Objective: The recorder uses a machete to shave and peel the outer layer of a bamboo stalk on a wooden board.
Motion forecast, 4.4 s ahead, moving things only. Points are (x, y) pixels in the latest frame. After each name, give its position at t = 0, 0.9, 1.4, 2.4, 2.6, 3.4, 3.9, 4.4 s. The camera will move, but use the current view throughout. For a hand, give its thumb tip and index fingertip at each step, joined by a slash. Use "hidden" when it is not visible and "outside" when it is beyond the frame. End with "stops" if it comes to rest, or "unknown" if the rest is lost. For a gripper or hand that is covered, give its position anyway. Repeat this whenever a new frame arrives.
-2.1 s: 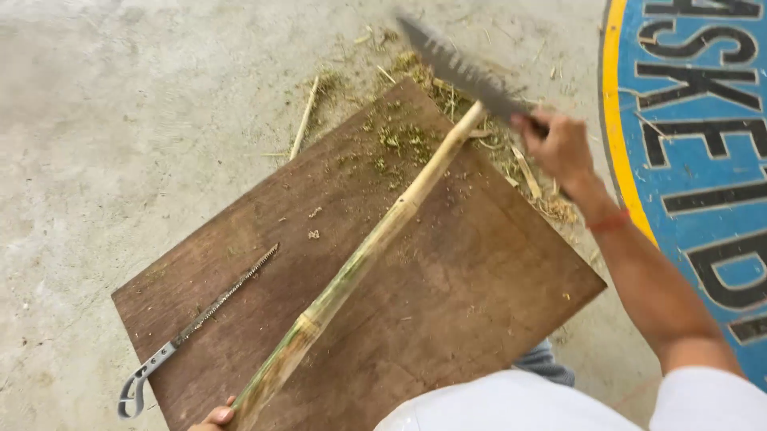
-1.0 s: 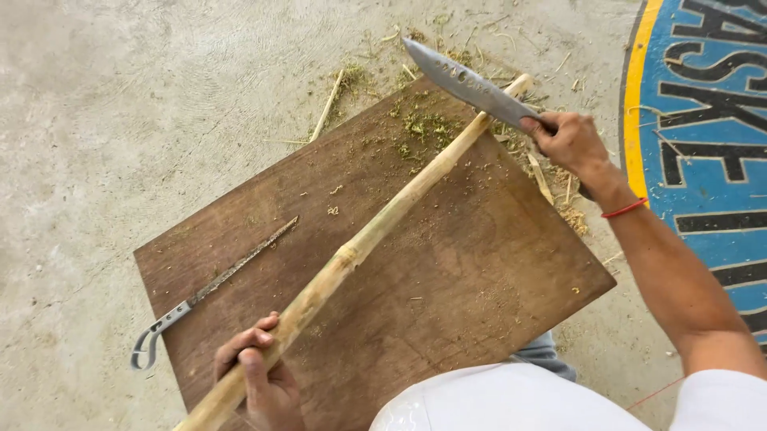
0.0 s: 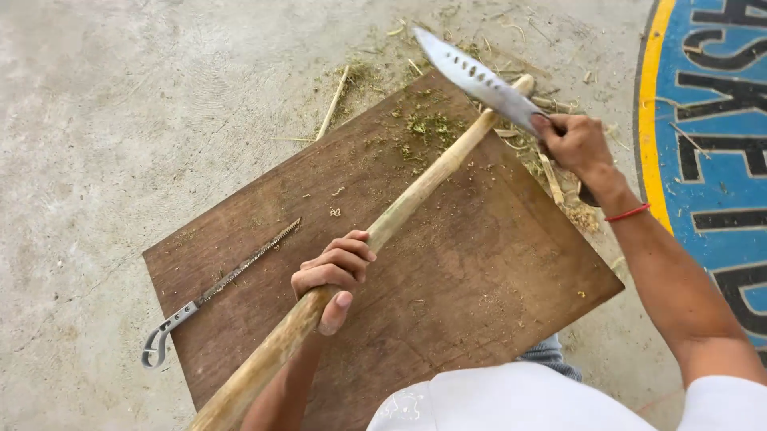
machete with perforated blade: (501, 96) (457, 122) (496, 104) (497, 96) (452, 135) (492, 97) (483, 92) (473, 105)
long bamboo stalk: (362, 251) (382, 255) (398, 256) (383, 251) (384, 247) (387, 250) (393, 254) (399, 249)
left hand: (349, 298)/(357, 291) (375, 304)/(378, 295) (394, 323)/(386, 315) (369, 315)/(372, 305) (360, 316)/(364, 307) (339, 356)/(344, 341) (352, 354)/(352, 340) (356, 362)/(354, 348)
right hand: (525, 127)/(530, 134) (503, 148)/(506, 143) (528, 138)/(528, 145) (524, 133)/(530, 139) (515, 147)/(515, 155) (526, 122)/(537, 139) (522, 115)/(528, 127) (517, 125)/(527, 141)

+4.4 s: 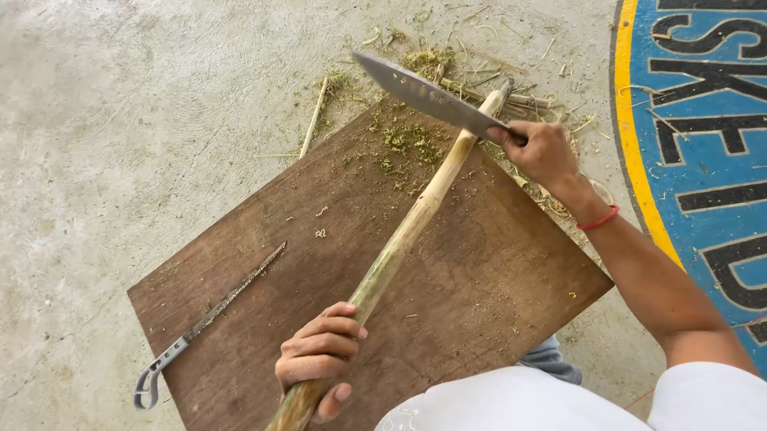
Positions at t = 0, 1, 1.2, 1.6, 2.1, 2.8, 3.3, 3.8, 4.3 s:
machete with perforated blade: (453, 110) (459, 162) (486, 126) (471, 151) (486, 123) (466, 151) (476, 149) (495, 104) (488, 98)
long bamboo stalk: (385, 265) (386, 262) (385, 268) (386, 264) (379, 261) (370, 265) (366, 273) (377, 270) (373, 264)
left hand: (347, 385)/(346, 369) (352, 375)/(351, 359) (355, 380)/(352, 362) (345, 378)/(349, 360) (329, 364)/(341, 354) (301, 352)/(320, 352) (295, 353)/(315, 355) (330, 370)/(344, 360) (322, 354)/(337, 347)
right hand: (498, 127)/(510, 142) (505, 155)/(504, 149) (515, 149)/(513, 140) (514, 145)/(510, 139) (512, 143)/(506, 137) (507, 149)/(505, 140) (502, 164)/(500, 154) (516, 130)/(520, 133) (507, 129)/(507, 130)

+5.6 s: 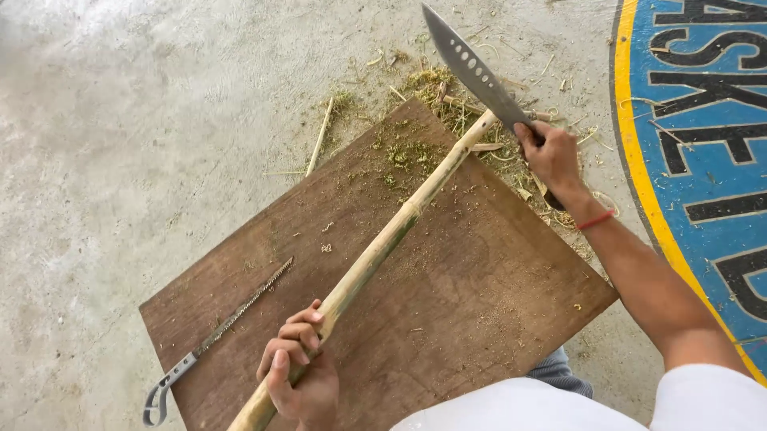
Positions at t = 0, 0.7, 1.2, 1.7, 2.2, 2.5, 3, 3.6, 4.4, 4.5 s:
machete with perforated blade: (499, 103) (520, 102) (504, 101) (509, 105) (461, 133) (463, 123) (469, 126) (465, 124) (457, 132) (463, 133)
long bamboo stalk: (363, 271) (359, 273) (363, 269) (355, 270) (350, 274) (353, 279) (328, 297) (361, 281) (360, 292) (361, 296)
left hand: (283, 356)/(304, 358) (275, 352)/(297, 357) (277, 343)/(297, 351) (270, 335)/(289, 343) (278, 321)/(291, 333) (259, 346)/(287, 351) (245, 353)/(279, 353) (250, 394)/(288, 388) (283, 393)/(306, 392) (288, 389)/(308, 391)
right hand: (518, 127)/(522, 137) (529, 125)/(531, 139) (518, 123)/(520, 129) (524, 133)/(523, 139) (492, 153)/(493, 156) (494, 148)/(498, 153) (499, 156)/(500, 161) (495, 146)/(503, 150) (496, 157)/(501, 162) (497, 158)/(502, 161)

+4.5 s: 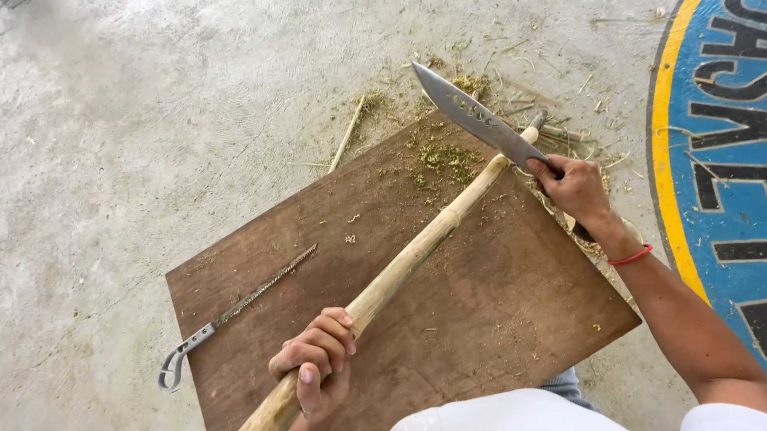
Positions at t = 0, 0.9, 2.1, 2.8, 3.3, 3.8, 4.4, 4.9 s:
machete with perforated blade: (499, 136) (493, 134) (513, 120) (510, 110) (513, 119) (514, 94) (494, 119) (487, 133)
long bamboo stalk: (386, 284) (383, 276) (388, 280) (394, 287) (389, 302) (396, 280) (400, 284) (405, 277)
left hand: (307, 364)/(325, 370) (302, 356)/(320, 364) (308, 380)/(325, 377) (318, 398)/(331, 392) (325, 408)/(337, 398) (342, 397)/(347, 384) (342, 404)/(346, 393) (340, 413)/(343, 398)
right hand: (531, 165)/(535, 169) (527, 160)/(531, 163) (530, 144)/(530, 150) (538, 142)/(545, 155) (540, 149)/(543, 155) (535, 121)/(541, 136) (532, 145)/(535, 152) (535, 161)/(535, 164)

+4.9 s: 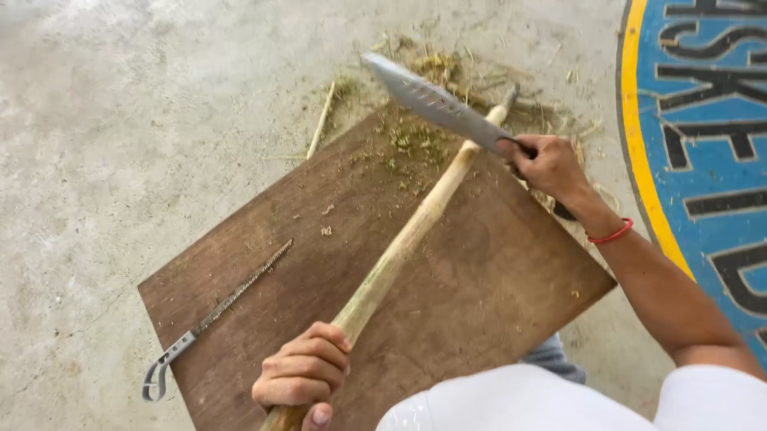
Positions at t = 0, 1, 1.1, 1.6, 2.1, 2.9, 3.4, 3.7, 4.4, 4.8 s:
machete with perforated blade: (463, 121) (457, 127) (458, 133) (466, 124) (463, 135) (481, 112) (493, 110) (496, 111) (511, 108) (483, 119)
long bamboo stalk: (385, 269) (400, 271) (404, 278) (413, 269) (422, 278) (402, 274) (390, 274) (377, 269) (355, 265) (362, 266)
left hand: (325, 410)/(329, 395) (350, 425)/(344, 415) (357, 422)/(348, 413) (364, 423)/(357, 412) (369, 419)/(366, 415) (359, 425)/(346, 417) (333, 408)/(320, 401) (323, 402)/(313, 399) (259, 379)/(267, 384) (271, 368)/(281, 377)
right hand: (510, 146)/(511, 149) (502, 145)/(506, 151) (498, 146)/(503, 146) (504, 140)/(509, 142) (506, 146)/(508, 150) (517, 137)/(520, 148) (522, 137)/(523, 147) (521, 142)/(524, 150) (533, 138)/(534, 143) (513, 146)/(516, 150)

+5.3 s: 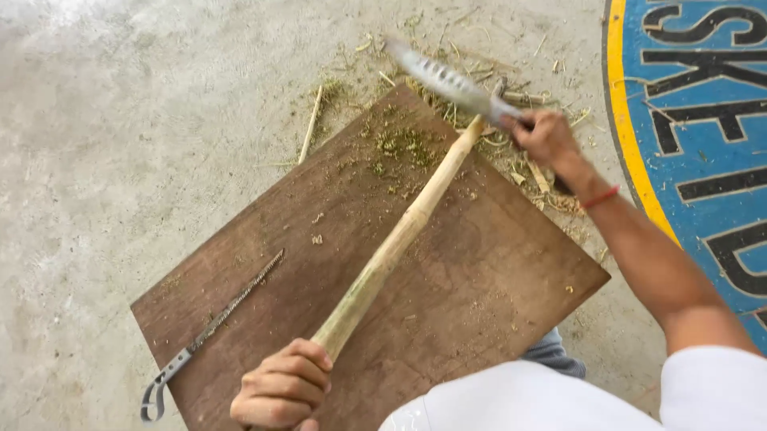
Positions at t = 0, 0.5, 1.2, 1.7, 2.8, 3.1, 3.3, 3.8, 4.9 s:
machete with perforated blade: (477, 101) (475, 95) (486, 98) (456, 110) (478, 102) (503, 97) (503, 96) (523, 91) (472, 106)
long bamboo stalk: (373, 275) (383, 275) (362, 280) (361, 282) (330, 272) (330, 272) (334, 261) (337, 255) (348, 264)
left hand: (314, 421)/(309, 414) (334, 427)/(324, 420) (275, 406)/(284, 400) (288, 408)/(295, 403) (231, 354)/(256, 371) (228, 353)/(251, 367) (223, 342)/(248, 359) (209, 338)/(243, 352) (226, 349)/(261, 357)
right hand: (506, 126)/(509, 128) (500, 115)/(505, 122) (515, 120)/(525, 132) (491, 134)/(499, 145) (510, 128)/(514, 139) (523, 123)/(526, 131) (525, 127)/(531, 130) (542, 115)/(552, 129) (502, 133)/(507, 142)

